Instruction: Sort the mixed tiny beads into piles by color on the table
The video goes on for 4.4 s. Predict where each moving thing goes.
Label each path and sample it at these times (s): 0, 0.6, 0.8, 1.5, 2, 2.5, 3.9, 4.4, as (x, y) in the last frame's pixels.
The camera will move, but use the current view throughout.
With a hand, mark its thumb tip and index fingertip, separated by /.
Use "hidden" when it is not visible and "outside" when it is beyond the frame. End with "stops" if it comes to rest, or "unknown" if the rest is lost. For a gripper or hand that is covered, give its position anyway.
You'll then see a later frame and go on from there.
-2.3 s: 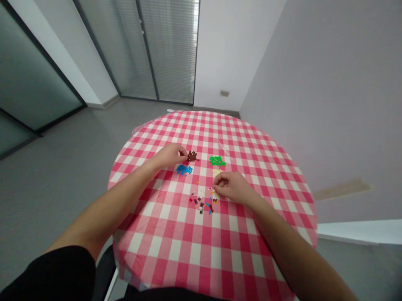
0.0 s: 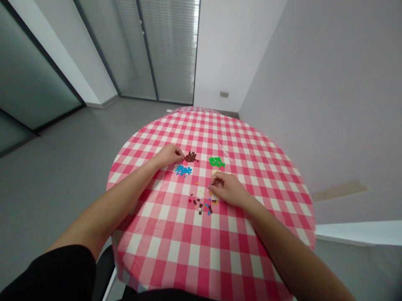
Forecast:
small brown bead: (198, 200) (198, 199) (198, 199) (208, 178) (209, 175) (207, 177) (196, 162) hidden
left hand: (182, 158)/(184, 160) (183, 160)/(186, 160) (183, 157)/(185, 158) (200, 172)/(203, 172) (207, 176)/(211, 177) (206, 177)/(207, 180) (195, 165)/(197, 166) (195, 161)/(197, 164)
right hand: (210, 187)/(212, 187) (200, 200)/(198, 204) (200, 201)/(198, 203) (208, 181)/(215, 176) (210, 177)/(219, 174) (208, 178)/(217, 176) (207, 188)/(208, 187) (215, 208)/(207, 210)

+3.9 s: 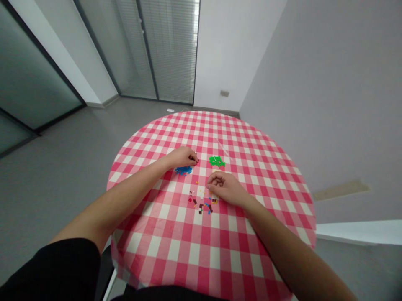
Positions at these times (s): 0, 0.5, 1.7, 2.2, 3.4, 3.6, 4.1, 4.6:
long dark brown bead: (210, 208) (210, 206) (207, 178) (183, 159) (185, 159) hidden hidden hidden
tiny blue bead: (210, 200) (210, 200) (210, 200) (210, 200) (208, 198) (208, 198) (209, 177) (208, 177)
left hand: (195, 164)/(197, 165) (195, 160)/(197, 163) (204, 178)/(205, 177) (183, 159)/(180, 160) (184, 159)/(183, 160) (185, 157)/(184, 159) (200, 172)/(200, 173) (207, 179)/(208, 180)
right hand: (207, 187)/(209, 186) (215, 207)/(207, 209) (207, 180)/(208, 178) (208, 179)/(210, 178) (212, 198)/(208, 202) (212, 198)/(210, 203) (208, 179)/(214, 178) (207, 177)/(216, 175)

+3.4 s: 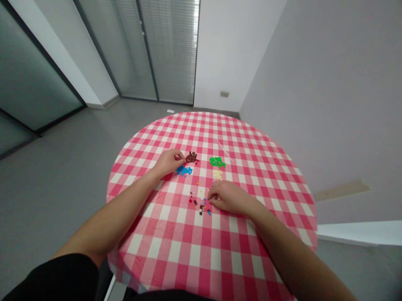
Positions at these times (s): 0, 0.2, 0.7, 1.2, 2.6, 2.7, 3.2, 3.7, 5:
tiny blue bead: (209, 200) (208, 200) (209, 178) (208, 179) (187, 175) (187, 175) (188, 175) hidden hidden
left hand: (184, 160)/(183, 161) (185, 158)/(184, 160) (200, 173)/(201, 174) (207, 180)/(208, 182) (185, 176)/(186, 177) (185, 176)/(187, 177) (187, 176)/(188, 178) (186, 176)/(189, 175) (182, 174)/(182, 177)
right hand: (212, 199)/(208, 203) (213, 199)/(211, 204) (208, 181)/(214, 180) (207, 178)/(217, 176) (211, 195)/(209, 193) (211, 191)/(210, 190) (208, 185)/(213, 183) (210, 183)/(216, 181) (208, 201)/(206, 200)

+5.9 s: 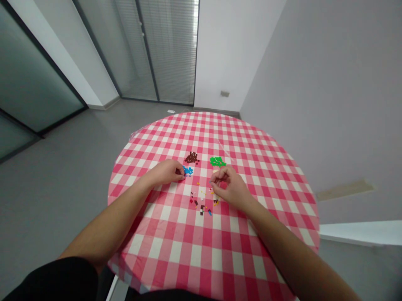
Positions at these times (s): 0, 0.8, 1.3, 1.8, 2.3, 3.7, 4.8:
tiny blue bead: (212, 183) (207, 179) (203, 179) (184, 172) hidden hidden hidden
small light blue bead: (210, 213) (210, 213) (210, 213) (210, 213) (208, 211) (210, 181) (198, 176)
left hand: (183, 177)/(182, 179) (205, 181)/(205, 184) (200, 181)/(203, 181) (182, 172)/(184, 175) (183, 180)/(188, 184) (191, 171)/(193, 172) (195, 175)/(197, 178)
right hand: (212, 184)/(219, 180) (208, 180)/(216, 176) (208, 181)/(213, 180) (211, 215)/(211, 214) (210, 215)/(206, 213) (211, 182)/(210, 184) (208, 177)/(216, 175)

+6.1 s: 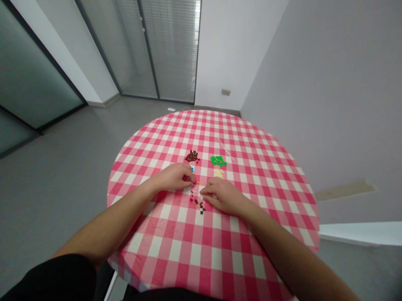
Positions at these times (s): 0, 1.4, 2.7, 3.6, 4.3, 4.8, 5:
small cream bead: (202, 209) (199, 204) (203, 187) (215, 185) hidden hidden hidden
left hand: (192, 183)/(194, 186) (182, 161)/(182, 166) (182, 160)/(184, 161) (183, 161)/(184, 163) (183, 157)/(184, 161) stops
right hand: (204, 196)/(202, 200) (197, 201)/(195, 203) (206, 189)/(202, 189) (220, 187)/(215, 190) (217, 199)/(216, 206) (215, 201)/(213, 207) (216, 201)/(213, 207)

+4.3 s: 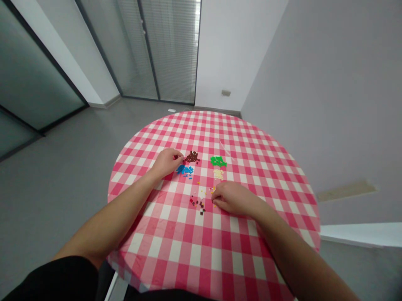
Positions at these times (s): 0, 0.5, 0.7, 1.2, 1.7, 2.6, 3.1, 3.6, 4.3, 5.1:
small dark brown bead: (213, 200) (211, 201) (210, 201) (212, 201) (210, 200) (219, 192) (228, 170) (231, 166) (197, 162) (197, 160)
right hand: (217, 199)/(216, 206) (215, 201)/(213, 208) (215, 201)/(213, 207) (216, 204)/(214, 206) (214, 203)/(210, 207) (227, 200)/(220, 196) (229, 173)/(232, 167) (233, 169)/(234, 164) (199, 166)/(196, 165) (199, 161)/(198, 164)

